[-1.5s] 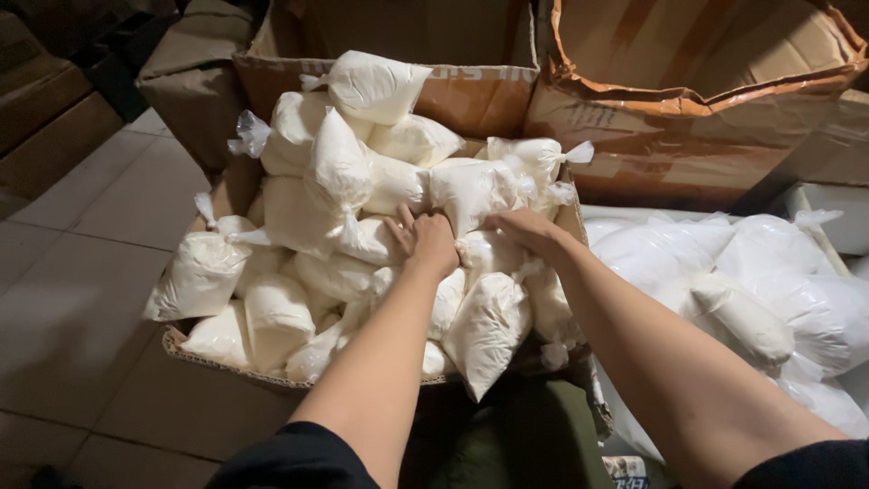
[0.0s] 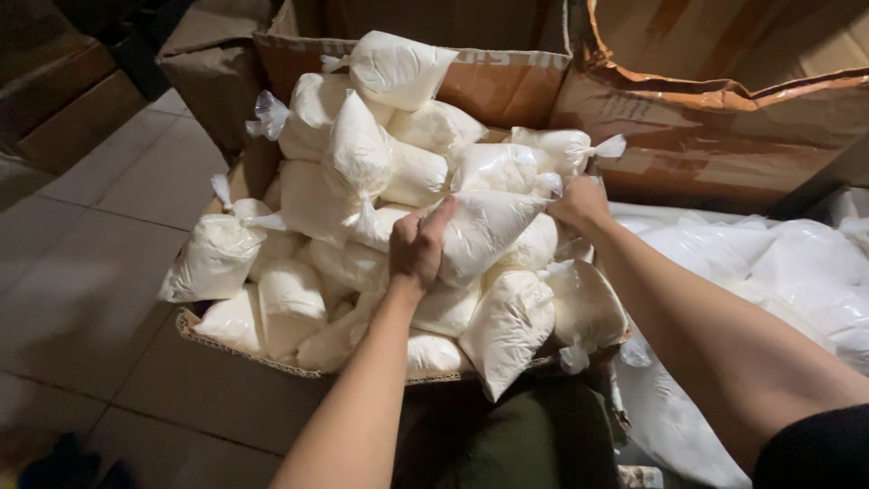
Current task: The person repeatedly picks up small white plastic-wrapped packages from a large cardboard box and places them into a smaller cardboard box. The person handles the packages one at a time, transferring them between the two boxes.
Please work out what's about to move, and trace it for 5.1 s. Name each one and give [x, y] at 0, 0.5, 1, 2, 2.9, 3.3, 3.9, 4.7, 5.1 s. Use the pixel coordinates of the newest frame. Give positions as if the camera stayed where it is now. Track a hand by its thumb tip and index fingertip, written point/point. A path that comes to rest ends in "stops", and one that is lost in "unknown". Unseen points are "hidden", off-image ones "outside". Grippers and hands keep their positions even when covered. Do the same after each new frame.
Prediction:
small knotted bag of white powder: [482, 231] [480, 230] [484, 230] [379, 234] [443, 216] stops
small oblong bag of white powder: [502, 168] [498, 169] [585, 186] [562, 199] stops
plump bag of white powder: [315, 201] [315, 201] [315, 201] [315, 201] [315, 201] [315, 201] [327, 235] [333, 246] [322, 233]
knotted bag of white powder: [348, 264] [348, 264] [348, 264] [348, 264] [348, 264] [348, 264] [356, 263] [409, 285] [410, 271]
left hand: [447, 200]/[456, 217] [445, 202]/[452, 226] [447, 200]/[439, 217] [300, 280]/[295, 271] [293, 243]/[286, 224] [305, 235]/[280, 216] [345, 229]/[340, 231] [324, 239]/[315, 236] [322, 240]/[311, 201]
right hand: [545, 207]/[555, 196] [515, 204]/[521, 188] [594, 171]/[597, 161] [389, 230]/[389, 212] [287, 238]/[285, 187] [301, 219]/[288, 189] [369, 281]/[335, 246] [434, 286]/[397, 257] [410, 303]/[382, 243]

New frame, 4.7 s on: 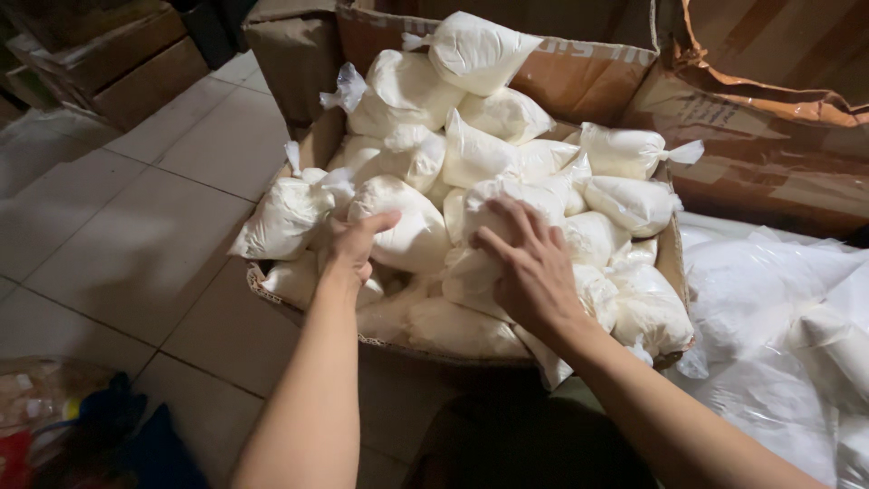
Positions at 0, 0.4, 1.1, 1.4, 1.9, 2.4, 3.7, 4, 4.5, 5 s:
plump bag of white powder: [401, 224] [403, 209] [512, 206] [535, 217] [658, 326] [809, 420] outside outside outside outside
knotted bag of white powder: [475, 272] [481, 257] [525, 229] [602, 190] [740, 275] outside outside hidden hidden hidden
left hand: [394, 216]/[383, 213] [404, 215]/[395, 176] [524, 209]/[508, 170] [665, 213]/[617, 157] [750, 312]/[695, 257] outside/[865, 394] outside outside outside outside
right hand: [508, 274]/[476, 241] [484, 288]/[465, 225] [449, 277]/[491, 216] [515, 245]/[561, 207] [725, 307]/[687, 278] outside/[824, 370] outside outside outside outside

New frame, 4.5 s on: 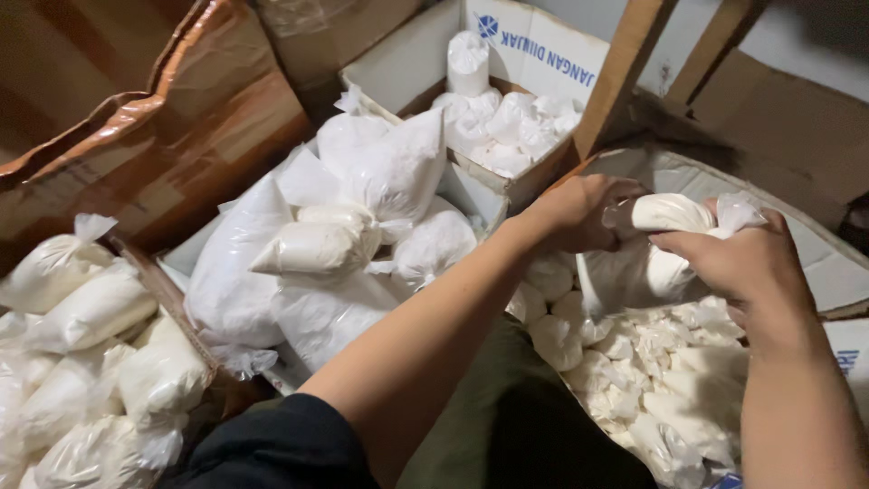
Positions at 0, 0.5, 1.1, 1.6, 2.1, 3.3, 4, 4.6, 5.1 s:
plump bag of white powder: [652, 247] [609, 305] [557, 335] [541, 336] [536, 332] [530, 333] [538, 330] [538, 330] hidden
left hand: [621, 245]/[647, 191] [620, 298]/[623, 259] [570, 323]/[580, 308] [537, 321]/[551, 316] [533, 312]/[544, 306] [536, 304]/[536, 304] [564, 290]/[569, 290] [577, 256]/[585, 247] [495, 239]/[501, 223]
right hand: [658, 239]/[676, 219] [624, 290]/[635, 286] [568, 314]/[574, 327] [537, 305]/[538, 321] [578, 310]/[560, 319] [550, 316]/[532, 323] [602, 307]/[586, 306] [593, 283]/[595, 285] [556, 262]/[550, 262]

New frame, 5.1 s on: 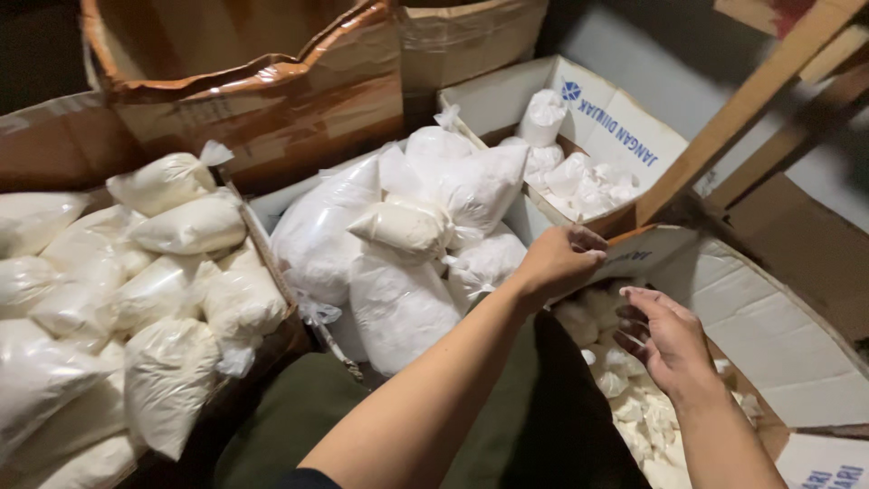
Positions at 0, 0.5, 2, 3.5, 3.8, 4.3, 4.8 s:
left hand: [600, 257]/[602, 247] [493, 262]/[491, 246] outside outside outside outside outside
right hand: [635, 296]/[628, 296] [532, 247]/[532, 252] outside outside outside outside outside

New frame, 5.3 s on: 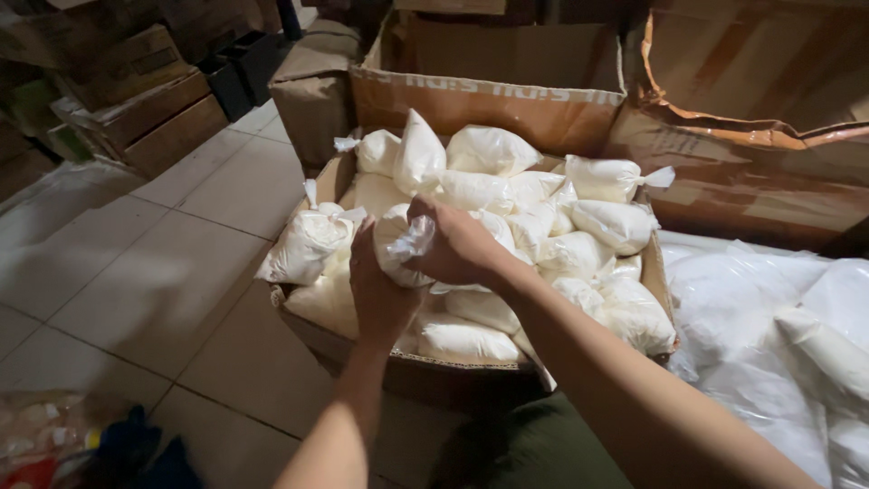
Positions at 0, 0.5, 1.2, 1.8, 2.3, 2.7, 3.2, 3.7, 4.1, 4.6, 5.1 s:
large knotted bag of white powder: [405, 244] [420, 262] [491, 210] [556, 263] [615, 280] [680, 305] [746, 333] [846, 378] outside outside outside
left hand: [430, 268]/[376, 220] [458, 289]/[379, 233] [527, 230]/[474, 200] [537, 219]/[504, 243] [572, 217]/[561, 234] [696, 343]/[633, 267] [744, 335]/[686, 283] [801, 346]/[772, 316] outside outside outside
right hand: [406, 263]/[412, 218] [419, 258]/[431, 215] [501, 269]/[541, 193] [561, 282]/[562, 233] [659, 268]/[622, 259] [746, 288]/[693, 281] [750, 358]/[736, 302] [852, 382]/[828, 310] outside outside outside

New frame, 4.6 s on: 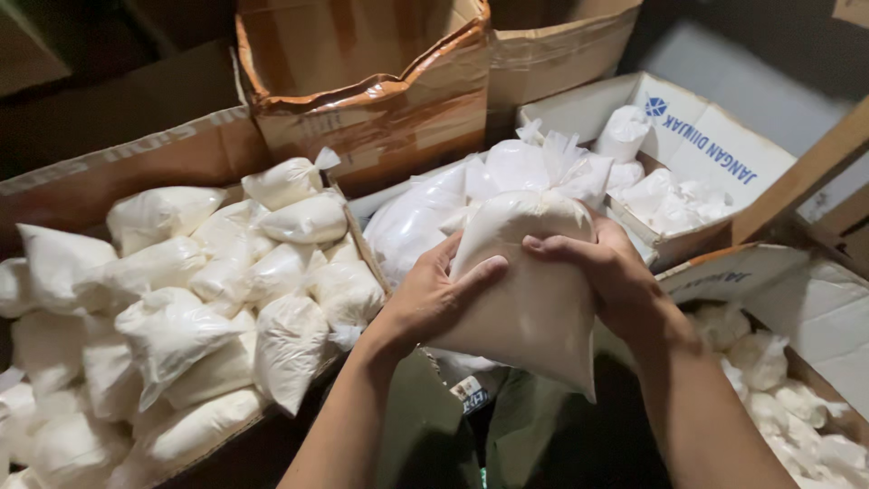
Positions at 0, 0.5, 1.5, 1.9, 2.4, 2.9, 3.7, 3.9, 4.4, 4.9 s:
large knotted bag of white powder: [523, 285] [597, 278] [769, 267] [840, 300] [737, 330] [678, 345] [664, 334] [663, 335] [672, 337] [672, 337]
left hand: [501, 264]/[502, 235] [569, 254]/[568, 237] [722, 267]/[683, 265] [788, 298]/[760, 277] [718, 311]/[732, 297] [693, 334]/[685, 327] [664, 302]/[663, 301] [661, 308]/[660, 305] [675, 308]/[675, 302] [708, 289]/[716, 281]
right hand: [537, 244]/[527, 208] [608, 236]/[591, 202] [769, 246]/[788, 217] [831, 293]/[862, 266] [745, 327]/[756, 304] [662, 334]/[661, 324] [671, 324]/[651, 338] [672, 327]/[655, 341] [728, 348]/[702, 351] [746, 365]/[731, 362]

